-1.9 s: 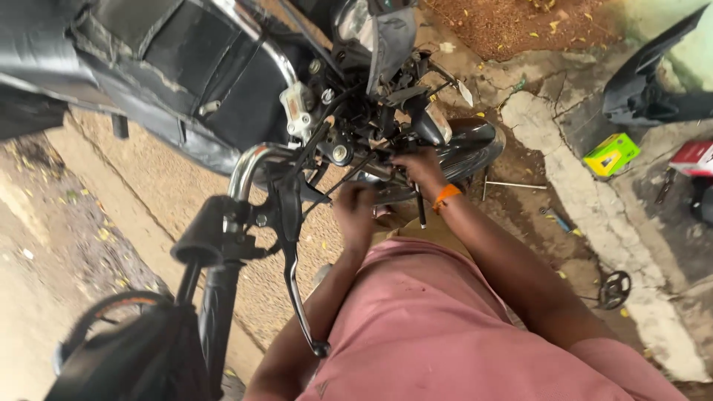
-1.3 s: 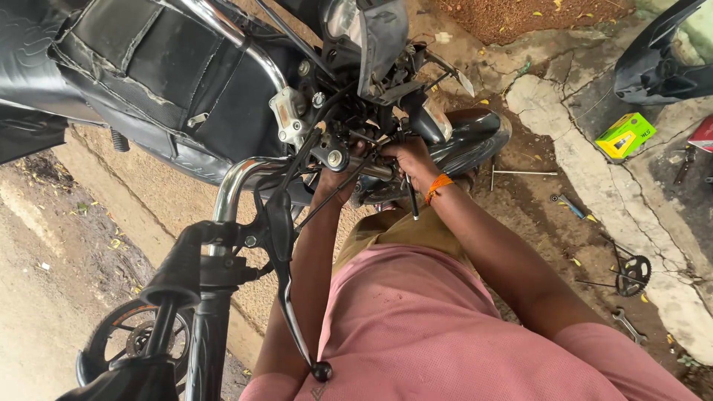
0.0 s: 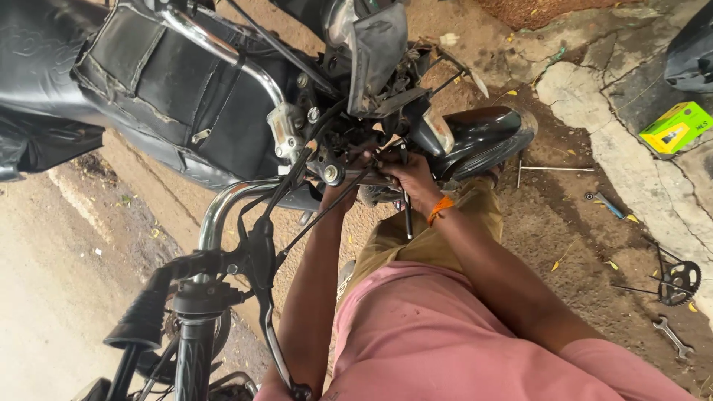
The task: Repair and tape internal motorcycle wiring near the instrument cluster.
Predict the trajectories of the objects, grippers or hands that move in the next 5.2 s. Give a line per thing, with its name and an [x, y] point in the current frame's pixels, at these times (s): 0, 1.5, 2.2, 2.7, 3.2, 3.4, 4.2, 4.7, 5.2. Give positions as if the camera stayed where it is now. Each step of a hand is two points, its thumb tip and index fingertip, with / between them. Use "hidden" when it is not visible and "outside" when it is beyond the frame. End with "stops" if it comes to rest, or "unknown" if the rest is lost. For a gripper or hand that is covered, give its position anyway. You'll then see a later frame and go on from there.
T-handle socket wrench with black grip: [405, 198] [497, 205] [435, 212] [449, 197] [462, 169] [471, 138] [460, 103] [472, 157] [462, 203]
right hand: [380, 165]/[380, 161] [544, 242]/[535, 229] [471, 255]/[471, 245] [492, 210]/[496, 221] [529, 144]/[536, 175] [530, 91]/[531, 117] [499, 38]/[507, 59] [529, 129]/[530, 143] [506, 213]/[505, 236]

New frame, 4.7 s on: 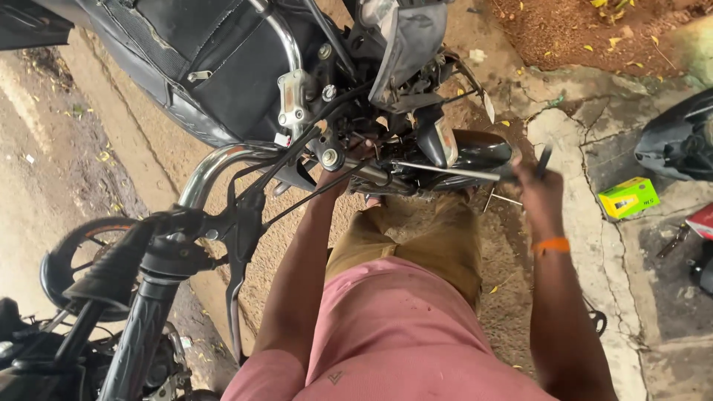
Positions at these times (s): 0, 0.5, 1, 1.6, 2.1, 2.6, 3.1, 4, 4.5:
T-handle socket wrench with black grip: [457, 172] [435, 213] [429, 219] [430, 214] [404, 217] [413, 207] [422, 193] [421, 193] [431, 182]
left hand: [366, 147]/[365, 136] [367, 147]/[367, 141] [368, 136]/[367, 129] [364, 133]/[366, 126] [364, 133]/[366, 125] [365, 135]/[365, 130] [365, 133]/[366, 132] [359, 138]/[357, 137] [358, 135]/[354, 136]
right hand: [516, 161]/[512, 174] [471, 232]/[465, 253] [459, 240]/[451, 256] [459, 247]/[448, 258] [420, 264]/[426, 256] [433, 244]/[439, 244] [466, 213]/[466, 233] [460, 215]/[462, 228] [482, 192]/[495, 217]

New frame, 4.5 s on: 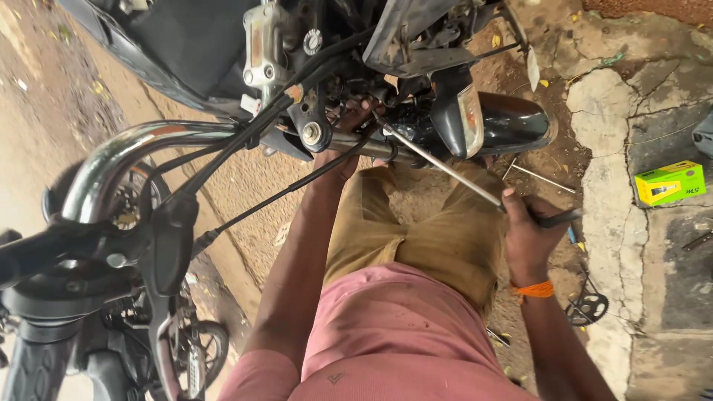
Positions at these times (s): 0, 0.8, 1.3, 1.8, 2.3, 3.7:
T-handle socket wrench with black grip: [448, 170] [454, 176] [510, 223] [492, 244] [496, 246] [603, 169]
left hand: [363, 106]/[358, 106] [371, 111]/[372, 96] [385, 76]/[392, 68] [382, 73]/[381, 68] [345, 127]/[343, 115] unknown
right hand: [508, 191]/[519, 222] [520, 216]/[515, 229] [582, 263]/[571, 285] [560, 288]/[547, 302] [555, 293]/[542, 300] [628, 167]/[628, 172]

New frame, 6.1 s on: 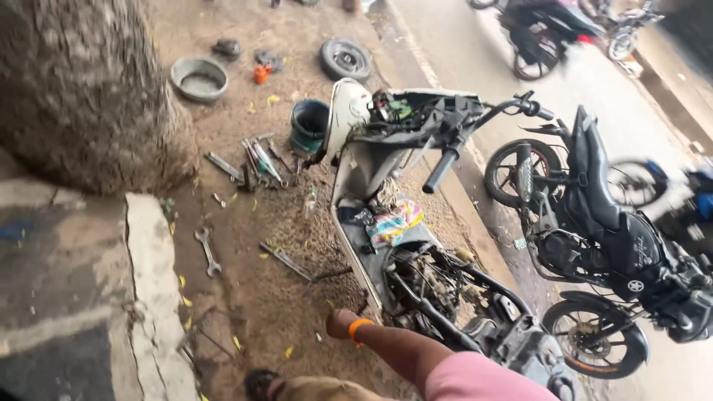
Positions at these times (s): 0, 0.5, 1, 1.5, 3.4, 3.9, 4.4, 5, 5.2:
right hand: [333, 328]/[337, 327] [261, 320]/[262, 317] [65, 283]/[74, 277] [92, 248]/[89, 251] unknown

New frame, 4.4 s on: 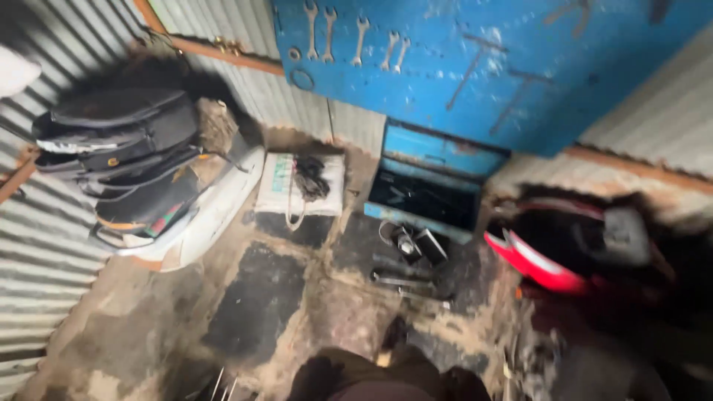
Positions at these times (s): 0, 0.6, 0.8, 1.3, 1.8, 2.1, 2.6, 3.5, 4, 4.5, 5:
roll of black electrical tape: hidden hidden hidden hidden hidden [499, 207] [453, 214] outside outside hidden hidden
left hand: [340, 361]/[328, 365] [368, 271]/[380, 270] [383, 271]/[382, 275] [425, 275]/[421, 278] [426, 278]/[422, 281] [437, 246]/[430, 250] [463, 210]/[433, 213] outside outside unknown
right hand: [445, 366]/[447, 368] [477, 297]/[478, 289] [481, 281]/[483, 292] [508, 245]/[509, 246] [512, 245]/[511, 241] [493, 213]/[498, 211] [466, 219]/[459, 212] outside outside unknown

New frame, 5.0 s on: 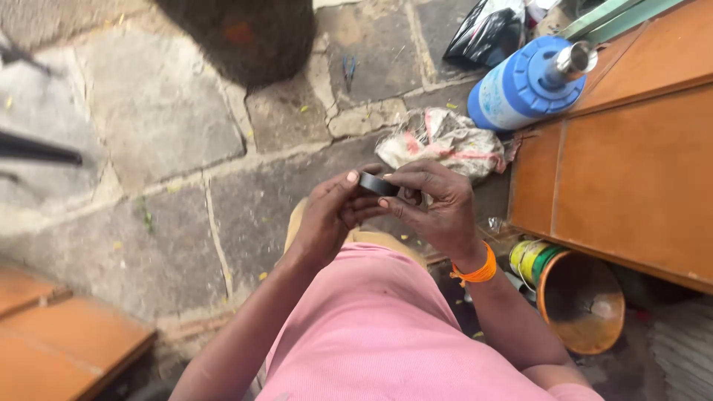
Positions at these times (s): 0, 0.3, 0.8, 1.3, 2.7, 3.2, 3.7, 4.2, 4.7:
roll of black electrical tape: [378, 185] [424, 24] outside outside outside outside outside outside outside
left hand: [350, 176]/[379, 168] [404, 6]/[425, 17] outside outside outside outside outside outside outside
right hand: [384, 204]/[388, 179] [429, 41]/[432, 14] outside outside outside outside outside outside outside

